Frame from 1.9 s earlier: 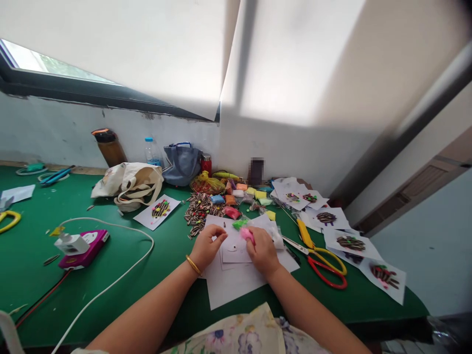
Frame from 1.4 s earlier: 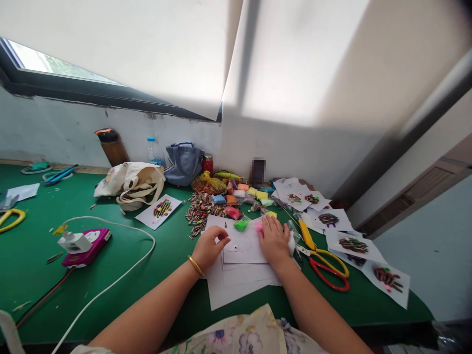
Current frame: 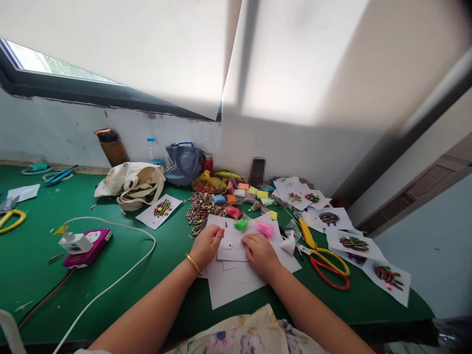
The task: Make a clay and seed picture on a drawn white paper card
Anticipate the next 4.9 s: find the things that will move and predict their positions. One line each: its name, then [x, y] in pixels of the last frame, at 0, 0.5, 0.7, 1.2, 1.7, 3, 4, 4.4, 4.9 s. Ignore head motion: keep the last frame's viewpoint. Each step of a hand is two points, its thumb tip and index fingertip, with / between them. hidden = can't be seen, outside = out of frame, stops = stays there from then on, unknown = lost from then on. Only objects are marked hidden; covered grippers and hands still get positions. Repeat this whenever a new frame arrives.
left hand: [224, 230]/[223, 239] [220, 243]/[223, 243] [219, 243]/[224, 242] [223, 246]/[225, 247] [224, 245]/[227, 246] [221, 246]/[226, 248] [227, 257]/[233, 246] [228, 257]/[233, 243] [230, 255]/[230, 233]

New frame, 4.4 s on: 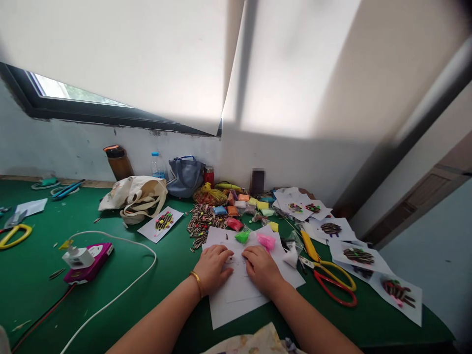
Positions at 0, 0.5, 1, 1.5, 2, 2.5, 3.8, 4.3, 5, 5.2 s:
bag of pink clay: [266, 242] [266, 242] [266, 242] [266, 242] [262, 238] [245, 252] [245, 260] stops
white card with a drawn outline: [238, 263] [238, 263] [238, 266] [236, 263] [240, 262] [238, 273] stops
left hand: [230, 271]/[235, 256] [232, 269]/[232, 245] [232, 263]/[230, 244] [229, 256]/[228, 240] [230, 254]/[230, 243] [239, 256]/[241, 242] [241, 262]/[243, 256] [238, 257]/[239, 250] [238, 260]/[242, 254] [238, 260]/[238, 249]
right hand: [249, 260]/[241, 255] [248, 260]/[241, 256] [246, 294]/[241, 270] [241, 281]/[236, 267] [267, 240]/[265, 233] [244, 256]/[244, 248] [244, 261]/[241, 255] stops

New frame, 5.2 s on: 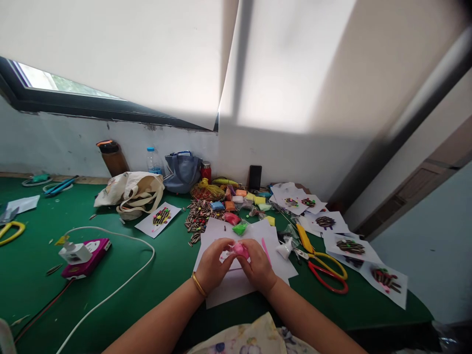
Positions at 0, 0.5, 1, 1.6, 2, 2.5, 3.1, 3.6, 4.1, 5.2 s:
bag of pink clay: [240, 250] [258, 236] [261, 228] [265, 227] stops
bag of white clay: [285, 249] [285, 249] [285, 248] [284, 247] [278, 244] [235, 243] [236, 249] [237, 251] [238, 248] [238, 256]
left hand: [235, 253]/[235, 243] [228, 277]/[228, 237] [228, 277]/[228, 238] [228, 277]/[228, 237] [229, 276]/[229, 238] [231, 251]/[232, 240] [232, 249]/[234, 245] [235, 253]/[237, 252] [231, 249]/[231, 246] [232, 251]/[230, 255]
right hand: [240, 255]/[237, 245] [261, 236]/[260, 227] [264, 228]/[264, 218] [282, 246]/[288, 229] [276, 243]/[277, 222] [241, 252]/[239, 231] [239, 254]/[240, 234] [239, 255]/[234, 240] [238, 254]/[237, 237] [236, 261]/[232, 248]

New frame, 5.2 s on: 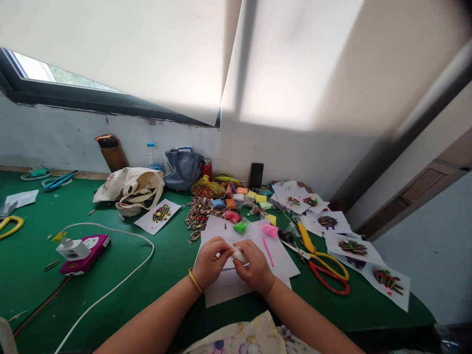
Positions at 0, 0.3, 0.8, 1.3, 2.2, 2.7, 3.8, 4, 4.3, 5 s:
bag of white clay: [239, 256] [237, 254] [259, 232] [265, 227] [271, 235] stops
left hand: [233, 250]/[231, 255] [231, 247]/[230, 250] [248, 292]/[256, 280] [246, 289]/[253, 294] [219, 250]/[228, 250] [220, 250]/[229, 251] [219, 244]/[224, 243] stops
right hand: [237, 260]/[233, 248] [235, 262]/[233, 247] [261, 239]/[260, 229] [270, 233]/[269, 221] [238, 257]/[229, 251] [240, 256]/[230, 247] [242, 254]/[233, 245] stops

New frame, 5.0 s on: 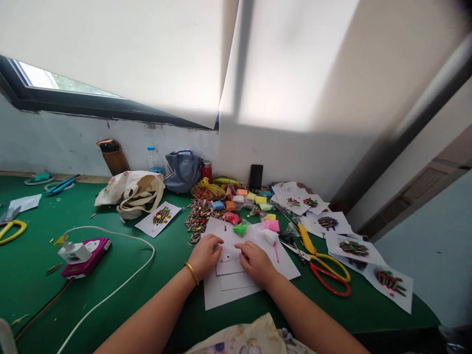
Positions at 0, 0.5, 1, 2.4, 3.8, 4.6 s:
white card with a drawn outline: [231, 261] [231, 261] [231, 261] [231, 261] [243, 267] [246, 263]
left hand: [220, 248]/[224, 245] [220, 247]/[224, 244] [220, 246]/[224, 243] [205, 228]/[204, 231] [210, 263]/[206, 247] [211, 278]/[204, 246]
right hand: [242, 255]/[234, 247] [242, 254]/[234, 246] [242, 255]/[234, 247] [247, 264]/[239, 257] [254, 262]/[251, 243] [253, 260]/[253, 242]

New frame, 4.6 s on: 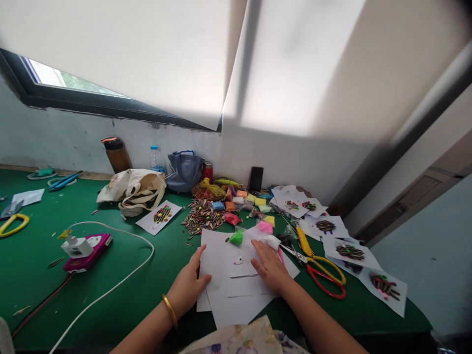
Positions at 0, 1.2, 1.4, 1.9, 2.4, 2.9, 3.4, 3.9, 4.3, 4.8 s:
bag of white clay: [272, 242] [272, 242] [272, 242] [272, 242] [272, 242] [272, 242] [272, 242] [267, 238] [255, 236] [237, 244]
white card with a drawn outline: [244, 263] [255, 262] [256, 261] [254, 260] [247, 254] [240, 249] [238, 251] [239, 247] [234, 249] [234, 249]
stack of large white paper sheets: [236, 281] [232, 271] [231, 270] [234, 263] [236, 263] [230, 264] [238, 270] stops
left hand: [210, 275]/[204, 244] [216, 263]/[213, 240] [210, 224]/[210, 222] [229, 233]/[228, 236] [227, 228]/[225, 230] [229, 225]/[227, 227] [229, 270]/[234, 241] [230, 270]/[233, 241] [238, 260]/[236, 238] [237, 246]/[236, 254]
right hand: [251, 260]/[252, 242] [238, 326]/[222, 286] [238, 326]/[221, 287] [234, 318]/[220, 285] [216, 310]/[211, 274] [236, 290]/[227, 283] [248, 267]/[245, 248] [264, 241]/[268, 231] [259, 242]/[259, 231] [237, 254]/[233, 237]

